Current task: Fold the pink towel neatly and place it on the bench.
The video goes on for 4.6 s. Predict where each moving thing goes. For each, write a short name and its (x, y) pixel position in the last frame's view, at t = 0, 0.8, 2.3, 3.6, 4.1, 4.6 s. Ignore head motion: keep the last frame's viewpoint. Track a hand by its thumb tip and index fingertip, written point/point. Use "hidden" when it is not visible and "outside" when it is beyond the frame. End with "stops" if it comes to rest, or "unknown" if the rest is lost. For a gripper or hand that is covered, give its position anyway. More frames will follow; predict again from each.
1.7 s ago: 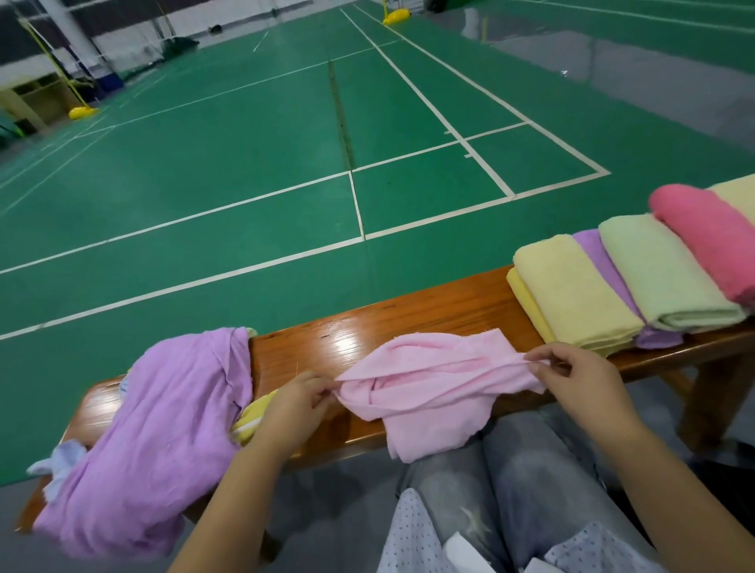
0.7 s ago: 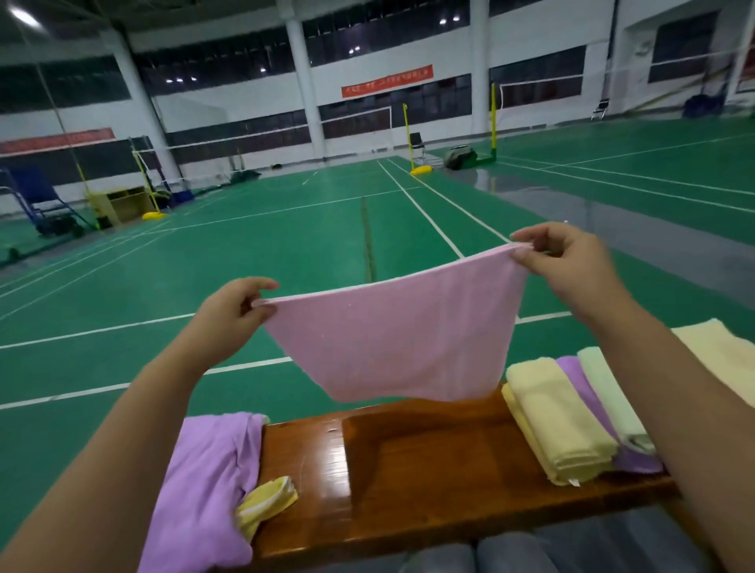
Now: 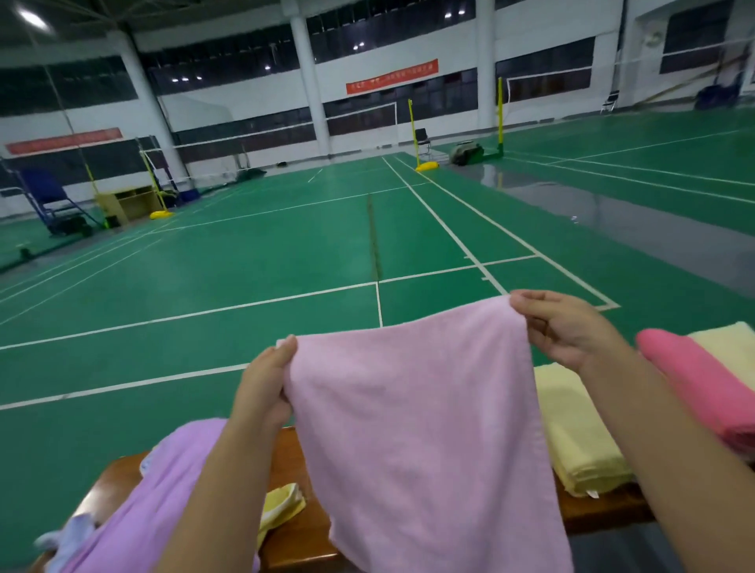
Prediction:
light pink towel: (422, 437) (434, 488) (444, 478) (425, 422) (444, 465) (455, 508)
left hand: (298, 338)/(301, 346) (420, 389)/(418, 391) (414, 450)/(385, 394) (374, 314)/(380, 310) (407, 501)/(410, 485) (404, 499)/(414, 487)
right hand: (506, 301)/(510, 295) (426, 383)/(427, 375) (447, 377)/(444, 359) (480, 298)/(479, 284) (509, 488)/(500, 472) (510, 485)/(502, 473)

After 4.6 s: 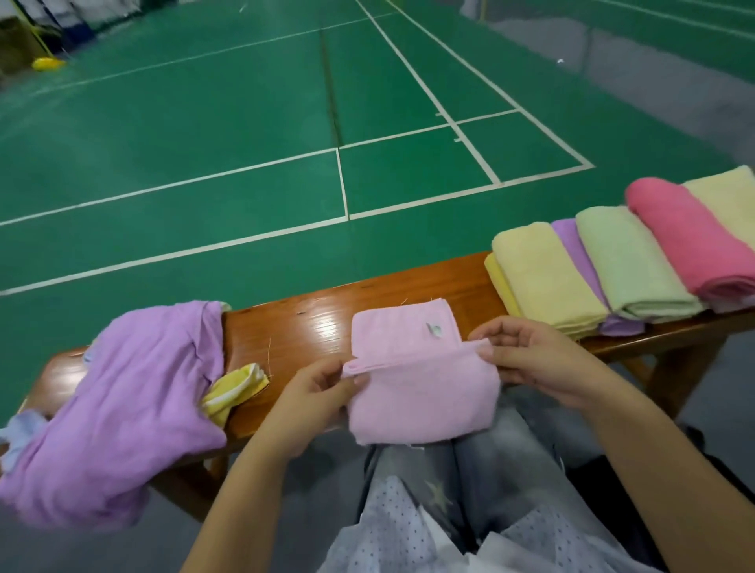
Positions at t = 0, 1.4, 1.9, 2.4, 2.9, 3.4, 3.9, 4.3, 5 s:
light pink towel: (419, 378) (409, 360) (411, 371) (406, 368) (403, 373) (376, 385) (401, 395) (478, 349) (560, 257)
left hand: (365, 375)/(375, 364) (365, 412)/(379, 369) (366, 378)/(368, 365) (358, 351)/(349, 347) (356, 349)/(333, 344) (362, 405)/(365, 421) (411, 397)/(391, 378) (489, 351)/(463, 329) (569, 260)/(537, 259)
right hand: (477, 353)/(468, 342) (467, 427)/(435, 374) (465, 361)/(461, 361) (447, 355)/(462, 311) (444, 362)/(470, 336) (414, 404)/(434, 386) (427, 419)/(439, 407) (512, 385)/(506, 375) (596, 275)/(630, 262)

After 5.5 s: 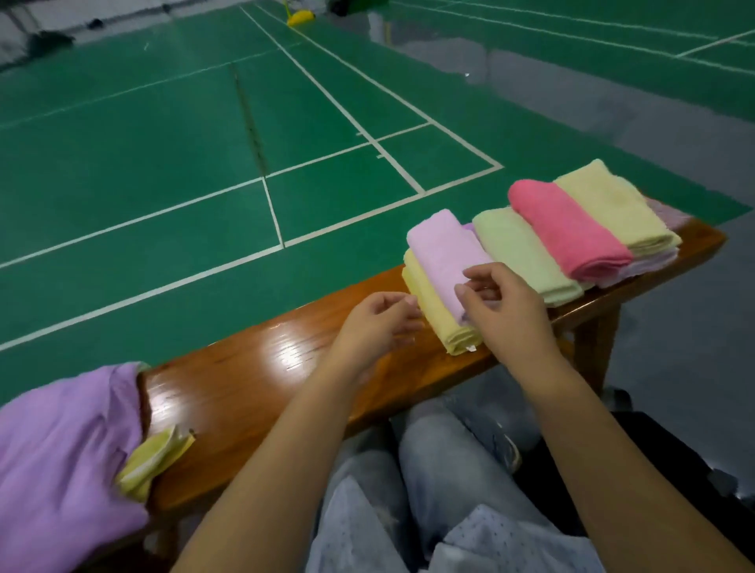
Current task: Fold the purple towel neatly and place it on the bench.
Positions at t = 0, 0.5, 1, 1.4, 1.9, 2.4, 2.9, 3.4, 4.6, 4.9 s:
purple towel: (65, 467) (65, 467) (48, 482) (32, 468) (91, 453) (167, 374) (279, 394) (280, 389) (256, 363) (257, 363)
left hand: (414, 297)/(415, 299) (164, 456)/(172, 456) (52, 519)/(55, 535) outside outside outside (156, 319)/(148, 327) (290, 439)/(254, 429) (290, 381)/(280, 365) (292, 384)/(284, 368)
right hand: (461, 284)/(464, 269) (264, 390)/(259, 385) (215, 438)/(210, 434) (175, 432)/(167, 425) (115, 425)/(84, 376) (268, 299)/(287, 287) (286, 289)/(297, 277) (377, 364)/(385, 343) (310, 393)/(304, 377) (300, 400)/(293, 387)

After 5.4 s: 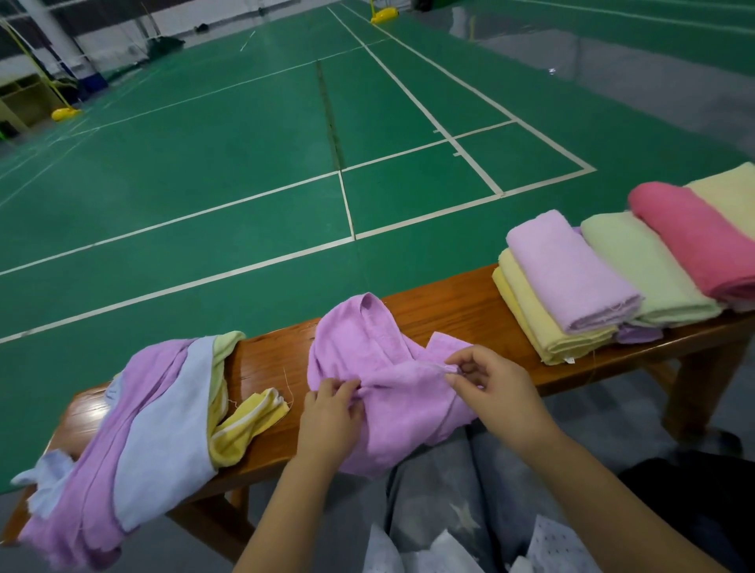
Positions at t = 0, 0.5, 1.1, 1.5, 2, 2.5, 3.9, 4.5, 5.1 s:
purple towel: (389, 390) (391, 413) (391, 414) (394, 306) (354, 262) (403, 307) (422, 389) (419, 392) (357, 367)
left hand: (358, 394)/(358, 376) (311, 345)/(325, 321) (286, 352)/(293, 346) (184, 259)/(184, 256) (135, 227)/(124, 218) (167, 238)/(174, 243) (402, 365)/(417, 330) (381, 365)/(378, 312) (317, 276)/(298, 255)
right hand: (445, 374)/(446, 368) (466, 382)/(467, 375) (491, 370)/(490, 364) (501, 182)/(499, 171) (538, 79)/(540, 65) (544, 106)/(542, 97) (420, 323)/(408, 311) (427, 280)/(420, 254) (482, 209)/(466, 180)

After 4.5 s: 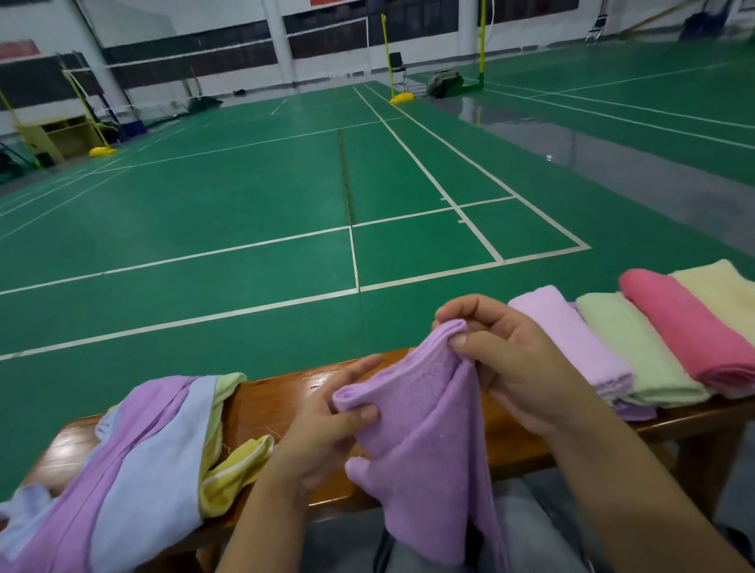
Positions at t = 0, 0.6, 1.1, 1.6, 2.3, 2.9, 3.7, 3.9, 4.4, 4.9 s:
purple towel: (427, 449) (381, 405) (413, 426) (425, 440) (445, 492) (442, 489) (442, 489) (441, 491) (441, 499) (443, 503)
left hand: (389, 420)/(385, 369) (341, 333)/(330, 313) (316, 342)/(319, 334) (334, 283)/(334, 285) (387, 488)/(390, 486) (389, 426)/(380, 433) (397, 431)/(392, 436) (391, 439)/(386, 444) (393, 432)/(388, 437) (401, 451)/(384, 432)
right hand: (437, 345)/(433, 321) (488, 288)/(476, 264) (490, 305)/(496, 273) (482, 262)/(478, 240) (507, 471)/(497, 450) (480, 419)/(483, 406) (466, 425)/(473, 418) (471, 427)/(477, 420) (487, 439)/(484, 429) (480, 457)/(471, 421)

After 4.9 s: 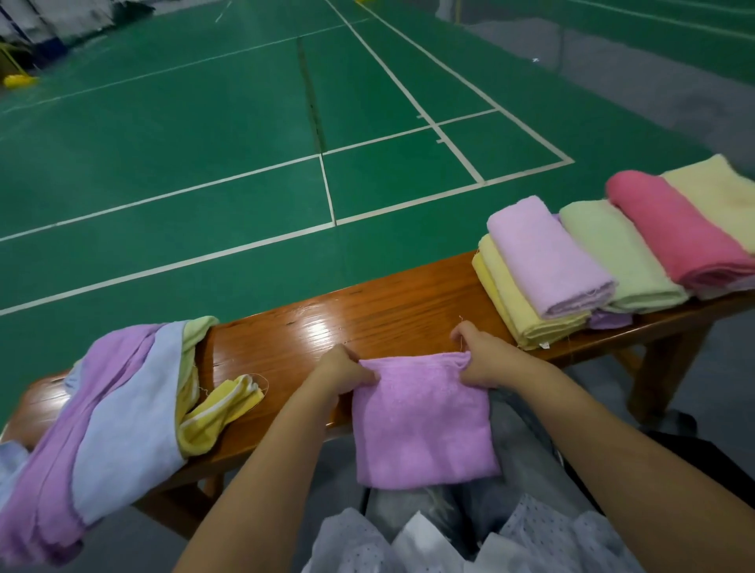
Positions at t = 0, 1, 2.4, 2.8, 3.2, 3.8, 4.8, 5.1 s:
purple towel: (423, 419) (408, 366) (393, 378) (405, 376) (492, 328) (653, 194) (558, 227) hidden
left hand: (380, 376)/(363, 360) (364, 381)/(362, 374) (324, 364)/(305, 372) (385, 373)/(406, 388) (459, 294)/(473, 302) (610, 171)/(589, 174) (344, 359)/(346, 352) (144, 422)/(136, 417)
right hand: (458, 375)/(450, 342) (456, 370)/(453, 350) (433, 370)/(448, 382) (427, 367)/(438, 374) (523, 325)/(529, 325) (680, 222)/(688, 241) (385, 349)/(383, 345) (292, 407)/(289, 403)

